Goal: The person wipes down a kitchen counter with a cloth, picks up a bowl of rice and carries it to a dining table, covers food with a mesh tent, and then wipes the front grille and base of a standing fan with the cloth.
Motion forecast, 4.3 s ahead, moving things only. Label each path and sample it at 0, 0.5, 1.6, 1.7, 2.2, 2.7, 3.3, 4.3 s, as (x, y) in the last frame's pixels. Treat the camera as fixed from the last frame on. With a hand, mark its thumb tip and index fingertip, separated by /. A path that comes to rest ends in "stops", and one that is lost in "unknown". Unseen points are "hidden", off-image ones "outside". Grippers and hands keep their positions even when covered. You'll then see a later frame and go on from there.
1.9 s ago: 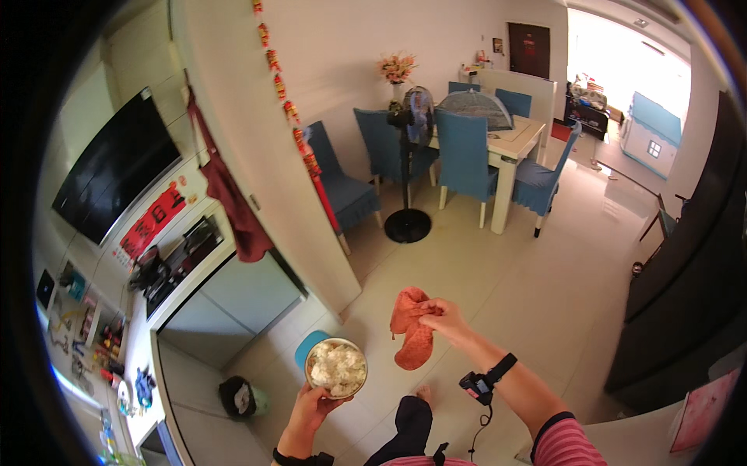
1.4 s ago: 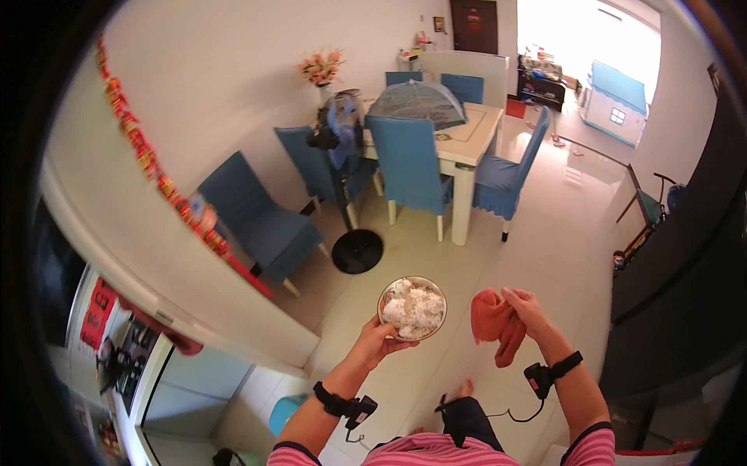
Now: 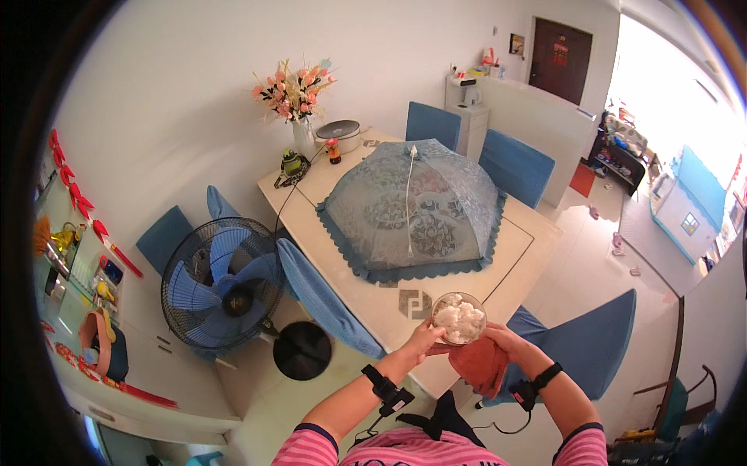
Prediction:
bowl of white rice: (459, 319) (433, 285) (415, 293) (406, 288) (387, 262) (384, 245) hidden hidden
orange cloth: (480, 365) (463, 318) (439, 326) (429, 323) (397, 301) (390, 282) (458, 313) (445, 300)
blue mesh food cover: (413, 210) (413, 210) (409, 195) (404, 188) (403, 171) (406, 167) (417, 196) (417, 215)
left hand: (443, 335)/(446, 318) (396, 276)/(377, 273) (365, 226)/(358, 229) (364, 211)/(357, 215) (359, 178)/(352, 186) (362, 169)/(356, 178) (377, 228)/(370, 234) (395, 307)/(385, 292)
right hand: (476, 334)/(467, 331) (451, 289)/(443, 289) (429, 298)/(424, 295) (423, 293)/(419, 291) (399, 273)/(397, 275) (396, 255)/(392, 262) (450, 289)/(443, 292) (448, 321)/(448, 305)

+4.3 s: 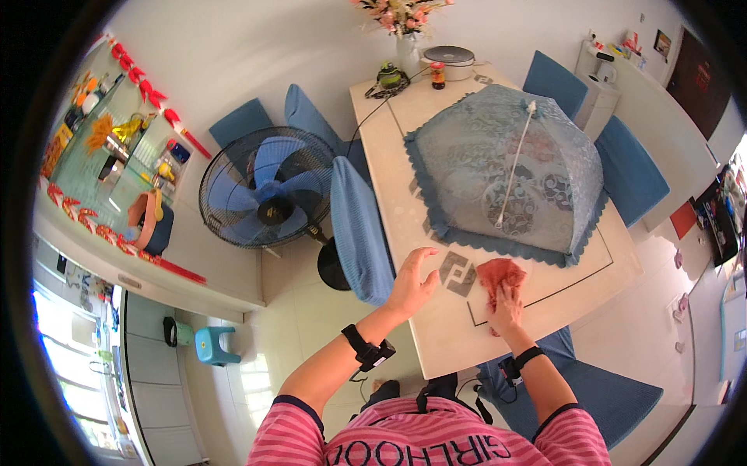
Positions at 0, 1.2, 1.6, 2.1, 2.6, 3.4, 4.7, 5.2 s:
orange cloth: (500, 280) (467, 297) (568, 275) (622, 264) (522, 299) (414, 341) (254, 249) (242, 199)
left hand: (437, 271)/(435, 251) (458, 278)/(464, 263) (505, 273)/(511, 259) (488, 290)/(491, 270) (422, 333)/(423, 311) (315, 353)/(309, 336) (234, 260)/(233, 244) (225, 216)/(220, 201)
right hand: (492, 302)/(500, 286) (451, 313)/(440, 296) (576, 291)/(573, 277) (610, 273)/(618, 263) (504, 320)/(514, 301) (412, 344)/(405, 340) (253, 249)/(252, 227) (248, 221)/(227, 206)

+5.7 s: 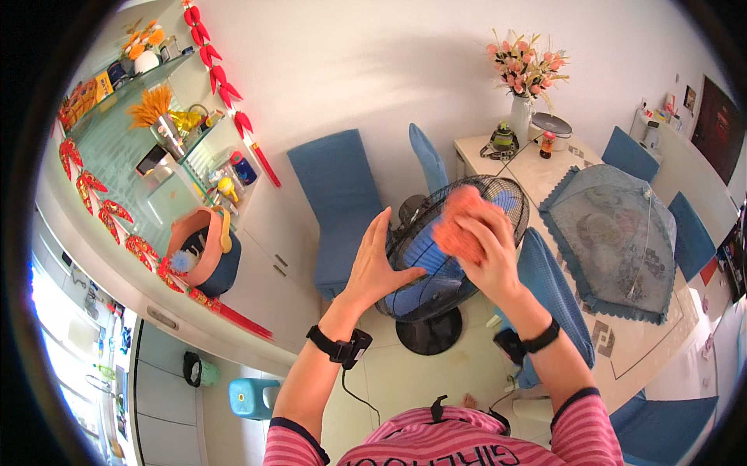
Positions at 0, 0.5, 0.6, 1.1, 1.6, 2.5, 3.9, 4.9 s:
orange cloth: (467, 223) (475, 275) (474, 285) (465, 222) (484, 208) (504, 216) (515, 248) (506, 267)
black standing fan with blue blades: (449, 248) (448, 242) (445, 242) (432, 250) (413, 249) (428, 253) stops
left hand: (419, 273)/(388, 210) (412, 262)/(403, 207) (407, 260)/(397, 205) (378, 270)/(379, 215) (348, 271)/(346, 216) (392, 262)/(387, 203) stops
right hand: (461, 252)/(460, 223) (470, 292)/(462, 276) (476, 295)/(472, 281) (459, 253)/(455, 230) (473, 223)/(484, 195) (499, 218)/(513, 196) (511, 251)/(523, 234) (515, 251)/(518, 238)

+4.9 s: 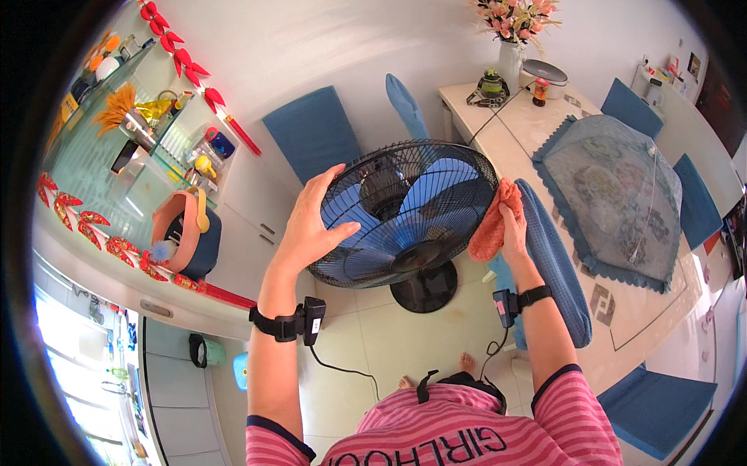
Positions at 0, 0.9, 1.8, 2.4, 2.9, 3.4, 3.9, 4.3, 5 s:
orange cloth: (494, 224) (483, 248) (465, 264) (453, 278) (460, 271) (455, 272) (453, 287) (451, 277) (443, 287)
left hand: (355, 227)/(342, 167) (355, 228)/(341, 169) (345, 265)/(306, 218) (346, 262)/(312, 219) (345, 266)/(315, 221) stops
right hand: (503, 205)/(507, 191) (491, 230)/(490, 220) (480, 245)/(472, 239) (465, 262)/(458, 250) (471, 258)/(465, 252) (465, 258)/(456, 249) (460, 273)/(455, 268) (461, 268)/(456, 258) (449, 277)/(440, 270)

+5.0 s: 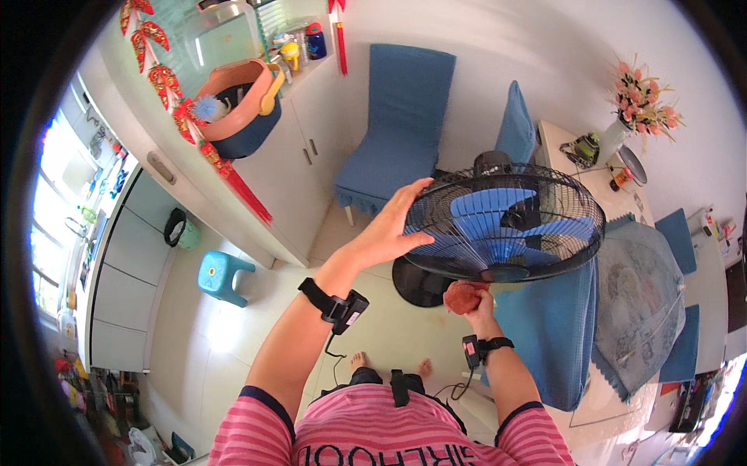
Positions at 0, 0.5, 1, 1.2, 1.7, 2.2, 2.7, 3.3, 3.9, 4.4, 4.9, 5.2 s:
orange cloth: (463, 297) (474, 292) (454, 310) (447, 289) (480, 292) (439, 281) (409, 275) (473, 298) (414, 275) (489, 282) (416, 243) (421, 266)
right hand: (474, 291)/(469, 280) (488, 290)/(481, 274) (466, 302)/(463, 289) (459, 286)/(458, 272) (493, 288)/(482, 274) (455, 274)/(445, 267) (419, 265)/(413, 255) (486, 304)/(481, 288) (423, 276)/(416, 259) (486, 300)/(496, 267) (417, 270)/(416, 257) (426, 288)/(417, 276)

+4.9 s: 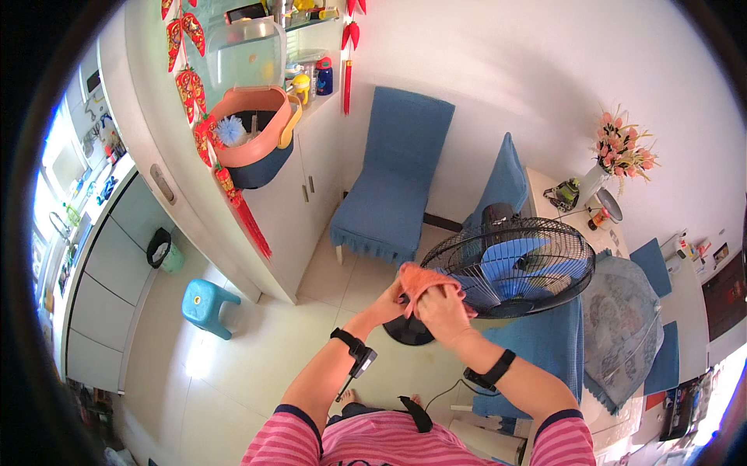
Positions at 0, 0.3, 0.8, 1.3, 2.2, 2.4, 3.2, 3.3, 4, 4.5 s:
orange cloth: (427, 285) (438, 306) (484, 250) (577, 251) (578, 262) (550, 251) (578, 275) (574, 270) (568, 265) (525, 302)
left hand: (413, 309)/(416, 271) (404, 285)/(399, 249) (485, 286)/(483, 231) (464, 282)/(456, 226) (468, 273)/(464, 212) (467, 273)/(464, 213) (480, 274)/(483, 213) (493, 273)/(500, 210) (493, 260)/(497, 204) (488, 257)/(489, 200)
right hand: (428, 310)/(427, 299) (442, 326)/(435, 315) (492, 247)/(490, 222) (586, 246)/(587, 225) (568, 276)/(581, 258) (522, 286)/(529, 265) (576, 277)/(591, 256) (567, 280)/(584, 256) (562, 269)/(580, 247) (525, 310)/(540, 296)

